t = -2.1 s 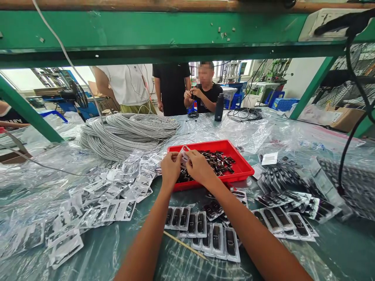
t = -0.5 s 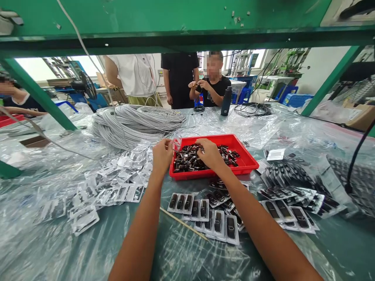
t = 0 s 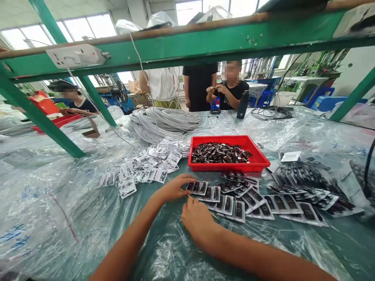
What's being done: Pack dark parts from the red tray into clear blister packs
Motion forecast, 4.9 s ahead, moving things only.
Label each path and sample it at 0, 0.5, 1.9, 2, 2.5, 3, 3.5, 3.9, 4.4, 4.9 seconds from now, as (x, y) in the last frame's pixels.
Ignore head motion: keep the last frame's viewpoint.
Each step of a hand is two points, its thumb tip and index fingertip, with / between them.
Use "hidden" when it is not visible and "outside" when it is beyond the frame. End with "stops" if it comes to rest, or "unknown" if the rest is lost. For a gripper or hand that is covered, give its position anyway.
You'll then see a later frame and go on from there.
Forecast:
thin wooden stick: (189, 197) (189, 214) (179, 179) (179, 181) (198, 177) (185, 181) (189, 182) (188, 182) stops
clear blister pack: (190, 187) (172, 193) (179, 208) (179, 208) (184, 204) (183, 204) (180, 203) (178, 190) (185, 183) (197, 154)
left hand: (190, 191)/(198, 181) (164, 193)/(165, 194) (179, 214)/(178, 203) (179, 215)/(178, 205) (183, 213)/(178, 200) (187, 207)/(183, 201) (185, 206)/(177, 200) (179, 180)/(177, 180) (186, 176)/(185, 175) (195, 147)/(196, 150)
right hand: (191, 214)/(188, 212) (203, 220)/(200, 218) (169, 181)/(177, 191) (168, 185)/(176, 195) (185, 177)/(193, 189) (175, 187)/(184, 197) (193, 187)/(189, 182) (182, 189)/(176, 184) (186, 184)/(182, 173) (204, 148)/(202, 148)

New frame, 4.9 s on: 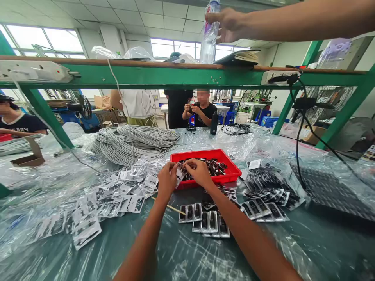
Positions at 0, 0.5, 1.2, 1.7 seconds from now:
clear blister pack: (179, 173) (182, 166) stops
left hand: (176, 166)/(177, 169) (182, 165)/(181, 161) (176, 166)/(177, 163) (182, 166)/(183, 162)

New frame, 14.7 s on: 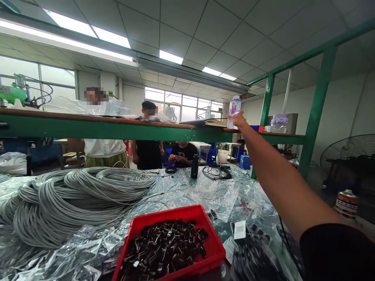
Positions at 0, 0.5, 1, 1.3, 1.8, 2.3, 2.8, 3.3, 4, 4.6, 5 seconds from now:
thin wooden stick: hidden outside outside outside (164, 257) outside outside outside outside outside outside
clear plastic water bottle: (234, 112) (234, 125) stops
right hand: (224, 112)/(231, 109) (231, 157)/(222, 143) outside outside (166, 277)/(164, 279) outside outside outside outside outside outside

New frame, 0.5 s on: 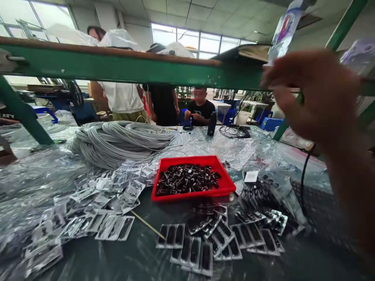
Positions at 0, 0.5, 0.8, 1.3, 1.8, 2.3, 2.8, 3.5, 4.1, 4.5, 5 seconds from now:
thin wooden stick: (148, 226) (148, 226) (161, 210) (185, 181) (217, 199) (155, 238) (133, 252) (152, 236) (144, 237) (160, 231) (151, 229)
clear blister pack: (163, 236) (163, 236) (162, 237) (161, 240) (160, 243) (144, 269) (147, 268) (145, 272) (145, 277) (151, 266) (149, 268)
right hand: (270, 92)/(263, 69) (168, 254)/(170, 234) (155, 238)/(153, 236) (187, 192)/(185, 193) (186, 195)/(184, 212) (131, 247)/(138, 274) (111, 257)/outside (136, 231)/(140, 255) (120, 252)/(137, 268) (141, 228)/(146, 249) (130, 244)/(143, 255)

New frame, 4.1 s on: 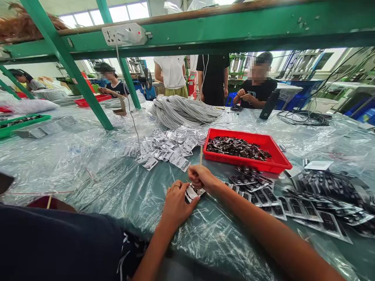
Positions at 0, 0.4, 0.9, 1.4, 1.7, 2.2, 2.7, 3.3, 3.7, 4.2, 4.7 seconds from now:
thin wooden stick: (200, 163) (211, 164) (206, 160) (196, 178) stops
clear blister pack: (194, 193) (198, 190) (197, 189) (184, 162) (211, 139) (225, 139) (218, 135) (217, 136) (220, 132) (213, 131) (202, 129)
left hand: (196, 196)/(190, 187) (201, 193)/(197, 183) (199, 192)/(194, 184) (183, 155)/(181, 158) (214, 130)/(212, 132) (228, 136)/(226, 137) (219, 132)/(217, 132) (215, 130)/(215, 132) (222, 131)/(220, 128) (210, 129)/(211, 128) (197, 127)/(199, 125)
right hand: (187, 164)/(196, 177) (200, 156)/(201, 172) (193, 162)/(200, 172) (200, 154)/(195, 152) (215, 140)/(211, 130) (228, 137)/(225, 138) (221, 137)/(218, 131) (233, 134)/(229, 131) (220, 137)/(218, 132) (230, 133)/(225, 132) (216, 138)/(216, 132)

